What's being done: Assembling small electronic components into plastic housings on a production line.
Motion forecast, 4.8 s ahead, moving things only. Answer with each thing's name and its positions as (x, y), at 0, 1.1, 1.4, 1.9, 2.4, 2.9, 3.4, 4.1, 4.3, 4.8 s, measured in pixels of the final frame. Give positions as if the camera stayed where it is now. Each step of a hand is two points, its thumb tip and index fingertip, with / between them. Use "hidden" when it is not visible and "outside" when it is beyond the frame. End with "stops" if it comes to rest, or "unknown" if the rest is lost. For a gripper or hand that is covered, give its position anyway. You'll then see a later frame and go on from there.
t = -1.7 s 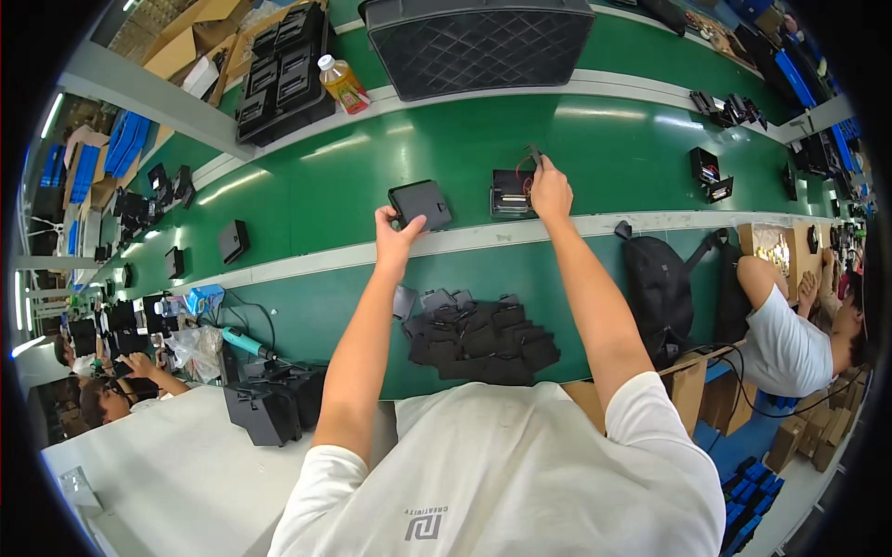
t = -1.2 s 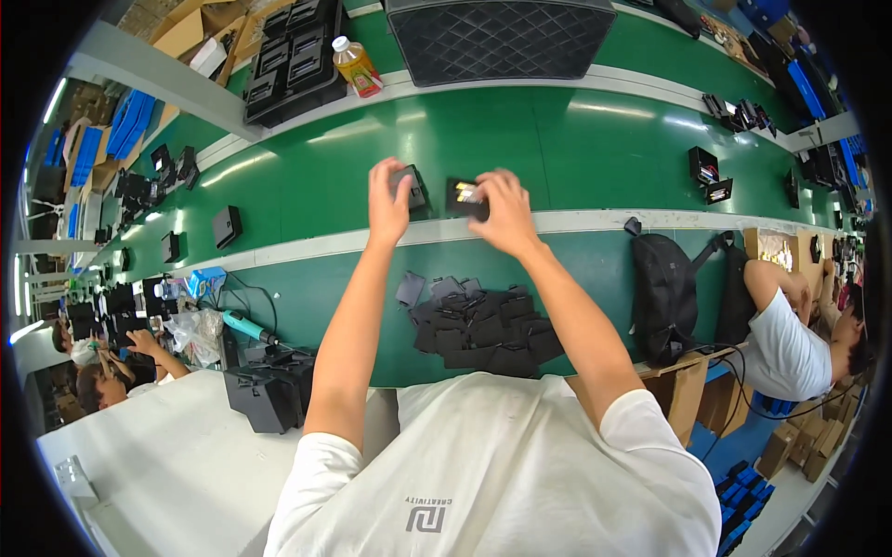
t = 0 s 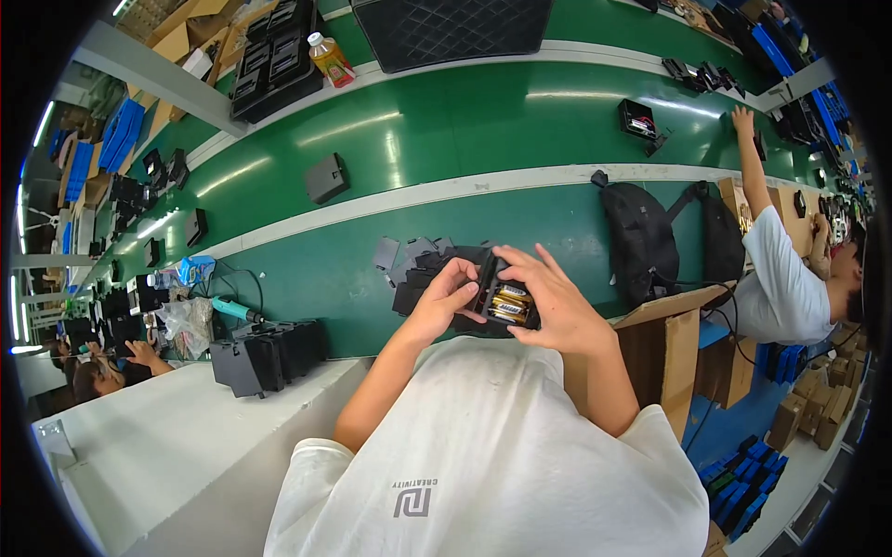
black plastic device housing: (506, 294) (485, 317) (477, 308) (473, 303) (430, 273) (431, 268) (442, 251) (377, 151) (368, 146) (330, 168)
black plastic device housing: (640, 121) (640, 121) (640, 121) (640, 121) (640, 121) (640, 121) (640, 121) (477, 116) (449, 108) (427, 193)
black plastic battery cover: hidden hidden hidden hidden hidden (451, 284) (457, 282) (386, 179) hidden hidden
left hand: (474, 285)/(469, 277) (464, 311)/(456, 310) (455, 300)/(451, 302) (461, 306)/(449, 307) (411, 288)/(400, 287) (426, 286)/(415, 277) (439, 292)/(421, 276) (375, 177)/(364, 177) (381, 183)/(368, 172) (459, 243)/(420, 196)
right hand: (516, 321)/(509, 272) (495, 308)/(504, 278) (480, 325)/(492, 275) (471, 327)/(484, 269) (475, 251)/(474, 240) (460, 293)/(454, 284) (465, 287)/(465, 243) (490, 146)/(507, 104) (455, 141)/(468, 102) (448, 196)/(463, 182)

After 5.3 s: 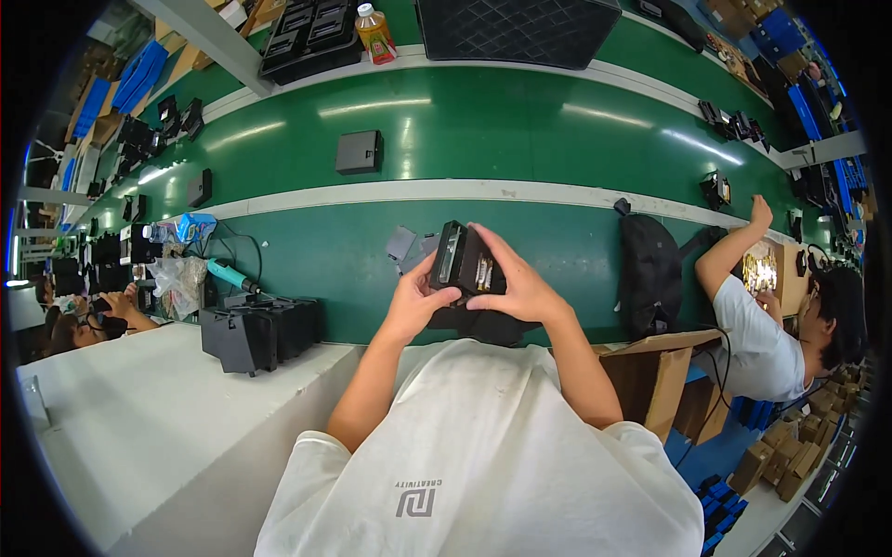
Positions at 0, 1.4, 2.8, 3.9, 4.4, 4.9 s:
black plastic device housing: (464, 262) (500, 295) (501, 291) (492, 176) (443, 133) (443, 133)
black plastic device housing: (715, 189) (715, 189) (715, 189) (626, 156) (568, 154) (536, 231)
black plastic battery cover: hidden (498, 303) (492, 312) (478, 195) hidden hidden
left hand: (461, 297)/(453, 253) (461, 296)/(474, 281) (480, 304)/(478, 276) (475, 188)/(461, 172) (498, 170)/(490, 153) (487, 257)/(486, 228)
right hand: (473, 296)/(479, 227) (511, 323)/(511, 310) (508, 331)/(513, 279) (596, 185)/(630, 157) (555, 190)/(575, 146) (499, 272)/(542, 223)

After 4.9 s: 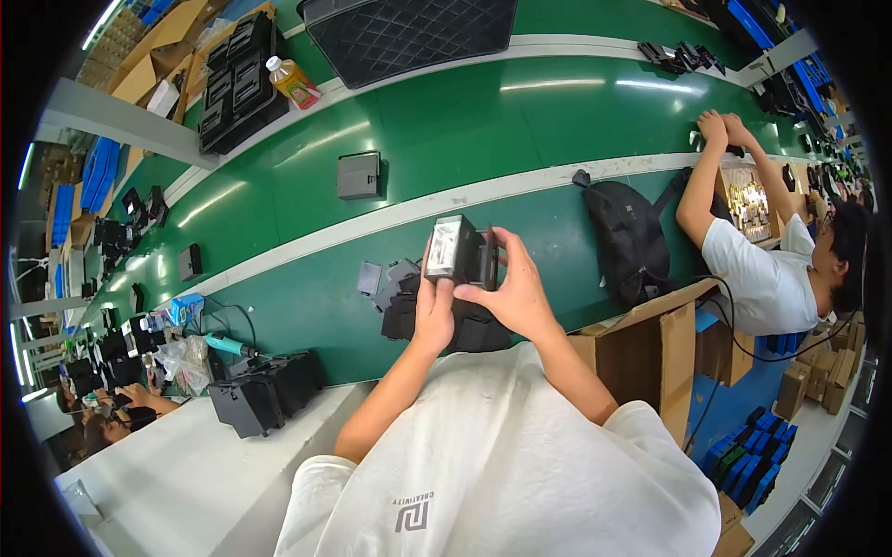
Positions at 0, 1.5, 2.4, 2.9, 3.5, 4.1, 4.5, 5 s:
black plastic device housing: (461, 253) (463, 288) (426, 304) (451, 303) (460, 317) (450, 289) (392, 162) (520, 203)
black plastic battery cover: hidden hidden (497, 289) (481, 305) (463, 320) (443, 299) hidden hidden
left hand: (443, 276)/(438, 247) (459, 296)/(444, 268) (416, 307)/(403, 284) (436, 312)/(422, 277) (445, 328)/(444, 288) (433, 299)/(426, 257) (376, 162)/(380, 163) (501, 267)/(507, 270)
right hand: (455, 290)/(489, 227) (471, 291)/(482, 244) (499, 289)/(499, 282) (499, 301)/(496, 289) (485, 340)/(472, 332) (477, 347)/(505, 295) (451, 322)/(472, 277) (633, 395)/(629, 393)

